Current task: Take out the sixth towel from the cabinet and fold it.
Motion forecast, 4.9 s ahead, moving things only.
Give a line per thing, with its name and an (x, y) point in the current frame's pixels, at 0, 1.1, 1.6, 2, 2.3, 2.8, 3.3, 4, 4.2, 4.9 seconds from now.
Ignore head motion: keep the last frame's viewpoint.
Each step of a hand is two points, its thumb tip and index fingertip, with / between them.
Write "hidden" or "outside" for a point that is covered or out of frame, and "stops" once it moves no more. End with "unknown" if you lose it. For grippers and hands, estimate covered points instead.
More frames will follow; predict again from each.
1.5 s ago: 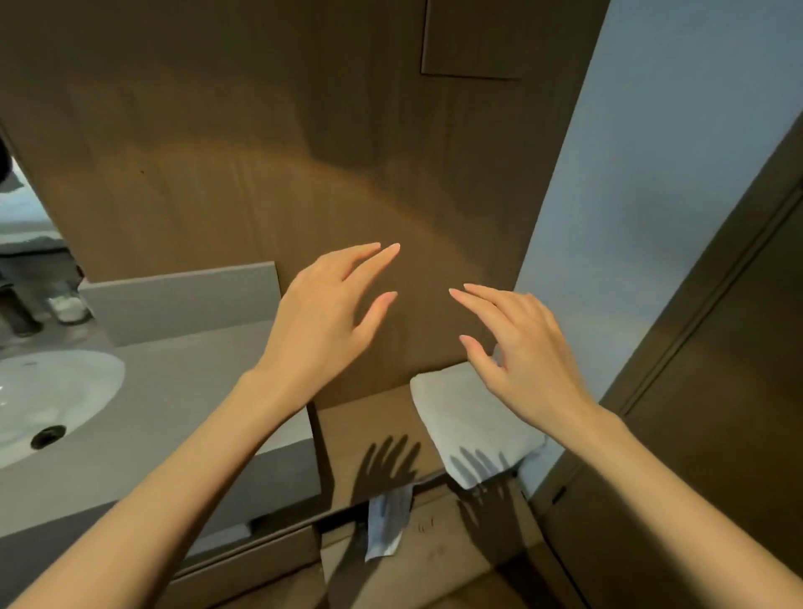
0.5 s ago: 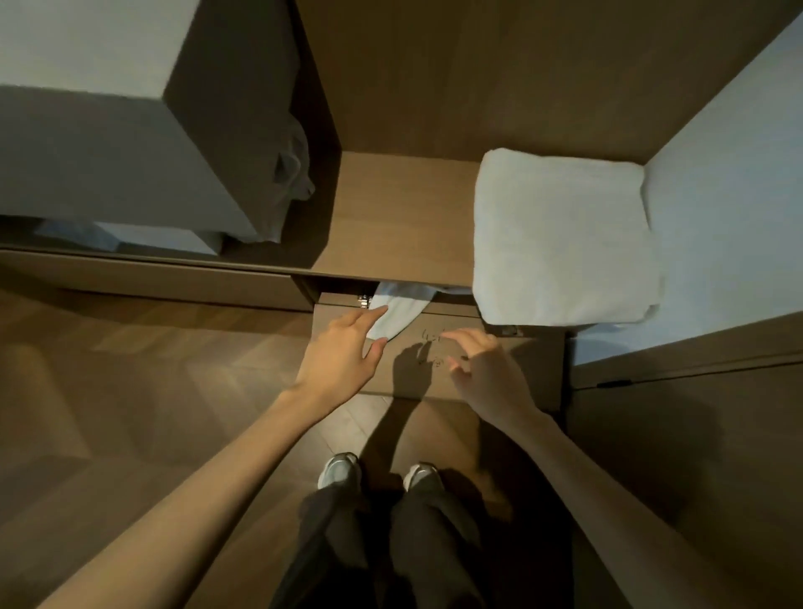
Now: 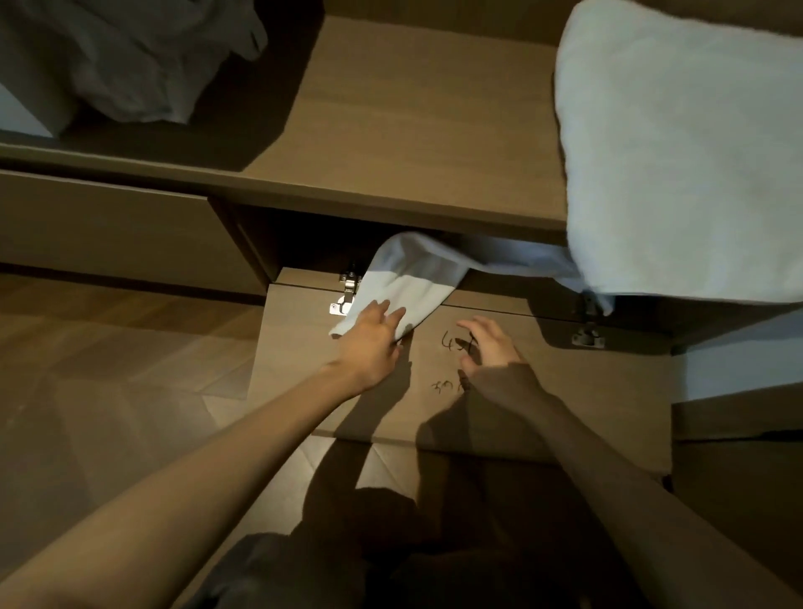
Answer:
white hand towel: (427, 266) (446, 319) (427, 354) (424, 354) (404, 326) hidden hidden hidden hidden hidden
left hand: (398, 342)/(400, 301) (363, 386)/(361, 385) (384, 386)/(392, 360) (404, 395)/(399, 357) (399, 342)/(389, 343) unknown
right hand: (461, 355)/(456, 316) (468, 324)/(469, 310) (449, 366)/(439, 340) (450, 342)/(449, 337) (464, 297)/(467, 288) unknown

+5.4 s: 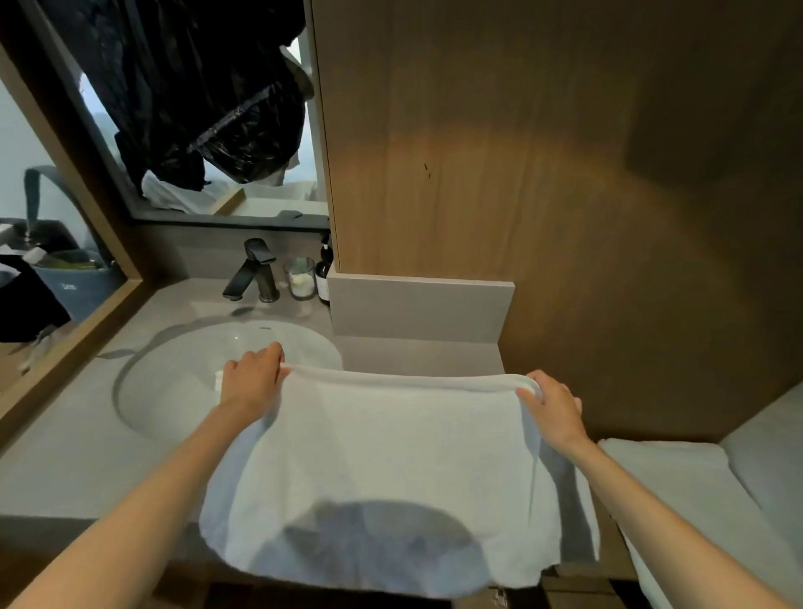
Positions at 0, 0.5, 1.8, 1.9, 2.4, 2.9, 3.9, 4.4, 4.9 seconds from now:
white hand towel: (401, 471) (401, 430) (417, 461) (421, 459) (420, 439) (392, 453) (397, 475) (398, 466) (442, 485)
left hand: (283, 360)/(275, 364) (310, 333)/(309, 341) (425, 427)/(428, 379) (425, 428)/(428, 379) (425, 417)/(419, 378) (358, 437)/(361, 412) (340, 428)/(336, 406) (329, 371)/(320, 358) (409, 404)/(405, 408)
right hand: (517, 384)/(517, 383) (504, 356)/(502, 360) (521, 396)/(520, 403) (531, 391)/(531, 399) (469, 327)/(469, 336) (453, 448)/(449, 415) (422, 436)/(425, 433) (424, 422)/(430, 429) (482, 389)/(482, 401)

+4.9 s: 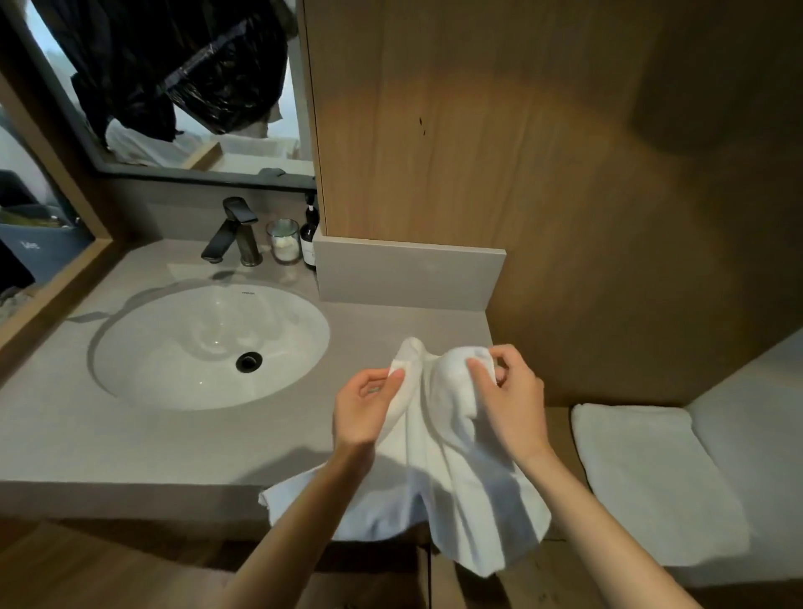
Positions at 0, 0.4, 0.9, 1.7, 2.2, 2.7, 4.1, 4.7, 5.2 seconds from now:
white hand towel: (433, 452) (505, 511) (590, 585) outside outside outside (413, 403) stops
left hand: (401, 373)/(396, 377) (519, 421)/(514, 415) (604, 501)/(600, 475) outside outside (226, 511)/(215, 511) (323, 302)/(329, 299) (320, 387)/(323, 369) (302, 521)/(306, 493)
right hand: (475, 359)/(475, 370) (523, 410)/(525, 425) (614, 475)/(596, 489) outside outside outside/(615, 593) (493, 320)/(494, 318) (412, 402)/(409, 376) (409, 479)/(409, 437)

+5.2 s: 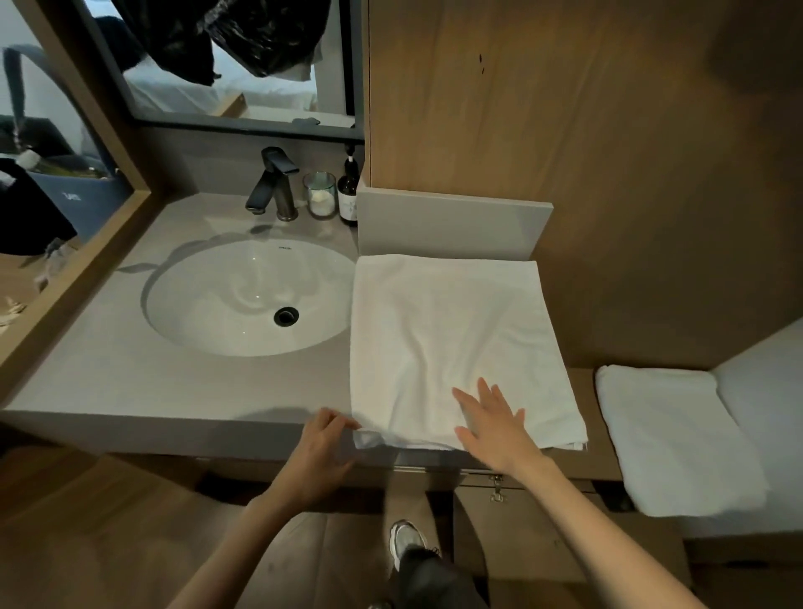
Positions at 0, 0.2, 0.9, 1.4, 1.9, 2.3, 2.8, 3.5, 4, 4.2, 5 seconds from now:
white hand towel: (454, 352) (456, 354) (456, 356) (460, 362) (461, 359) (459, 361) (460, 362) (452, 369) stops
left hand: (359, 455)/(362, 431) (368, 450)/(362, 440) (345, 458)/(344, 445) (393, 397)/(394, 381) (407, 397)/(403, 363) (415, 427)/(398, 376) (373, 448)/(393, 378) (416, 329)/(417, 296) (427, 328)/(425, 303) (421, 317)/(420, 309) (405, 276)/(401, 266)
right hand: (457, 422)/(455, 384) (459, 423)/(455, 384) (461, 425)/(455, 387) (568, 424)/(581, 414) (595, 428)/(600, 436) (565, 428)/(575, 418) (569, 426)/(581, 399) (463, 346)/(455, 319) (494, 323)/(491, 305) (508, 305)/(510, 291) (501, 287)/(496, 274)

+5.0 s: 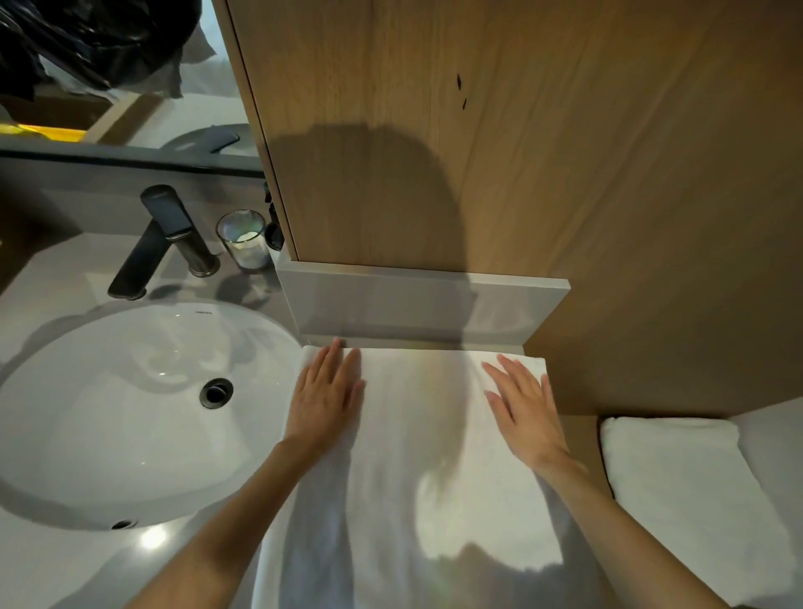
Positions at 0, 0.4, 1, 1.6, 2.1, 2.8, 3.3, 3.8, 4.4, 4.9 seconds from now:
white hand towel: (427, 477) (426, 475) (417, 462) (424, 509) (422, 507) (418, 504) (417, 490) stops
left hand: (358, 377)/(355, 351) (333, 362)/(339, 332) (289, 321)/(290, 304) (242, 487)/(286, 424) (256, 515)/(291, 454) (276, 415)/(276, 432) (275, 396)/(277, 405) (295, 398)/(300, 374) (357, 432)/(355, 392) (321, 413)/(325, 369)
right hand: (492, 387)/(485, 360) (501, 369)/(494, 344) (523, 326)/(514, 324) (560, 446)/(542, 442) (556, 482)/(534, 478) (542, 402)/(551, 403) (541, 394)/(543, 412) (495, 408)/(488, 372) (479, 427)/(478, 389) (485, 418)/(478, 369)

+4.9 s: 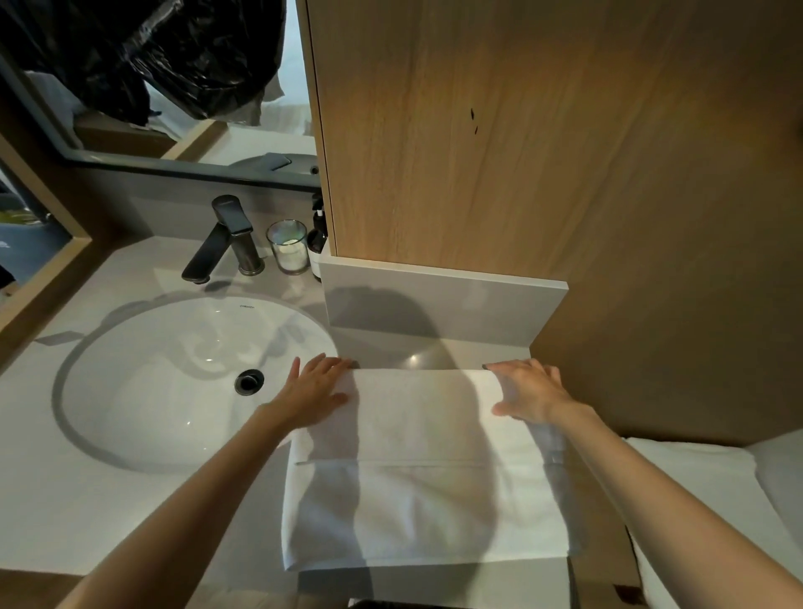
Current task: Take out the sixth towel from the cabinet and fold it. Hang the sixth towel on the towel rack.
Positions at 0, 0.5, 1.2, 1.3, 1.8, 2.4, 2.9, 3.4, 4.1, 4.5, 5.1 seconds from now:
white hand towel: (427, 462) (431, 431) (440, 465) (441, 470) (438, 473) (438, 473) (438, 481) (456, 511) hidden hidden hidden
left hand: (346, 392)/(351, 355) (333, 366)/(332, 343) (302, 509)/(336, 475) (319, 526)/(334, 492) (421, 465)/(415, 420) (355, 455)/(341, 419) (329, 462)/(300, 461) (347, 472)/(329, 464) unknown
right hand: (492, 405)/(487, 363) (523, 375)/(515, 359) (559, 500)/(523, 439) (553, 519)/(520, 443) (438, 450)/(440, 426) (503, 456)/(515, 409) (532, 447)/(563, 416) (551, 487)/(582, 435) unknown

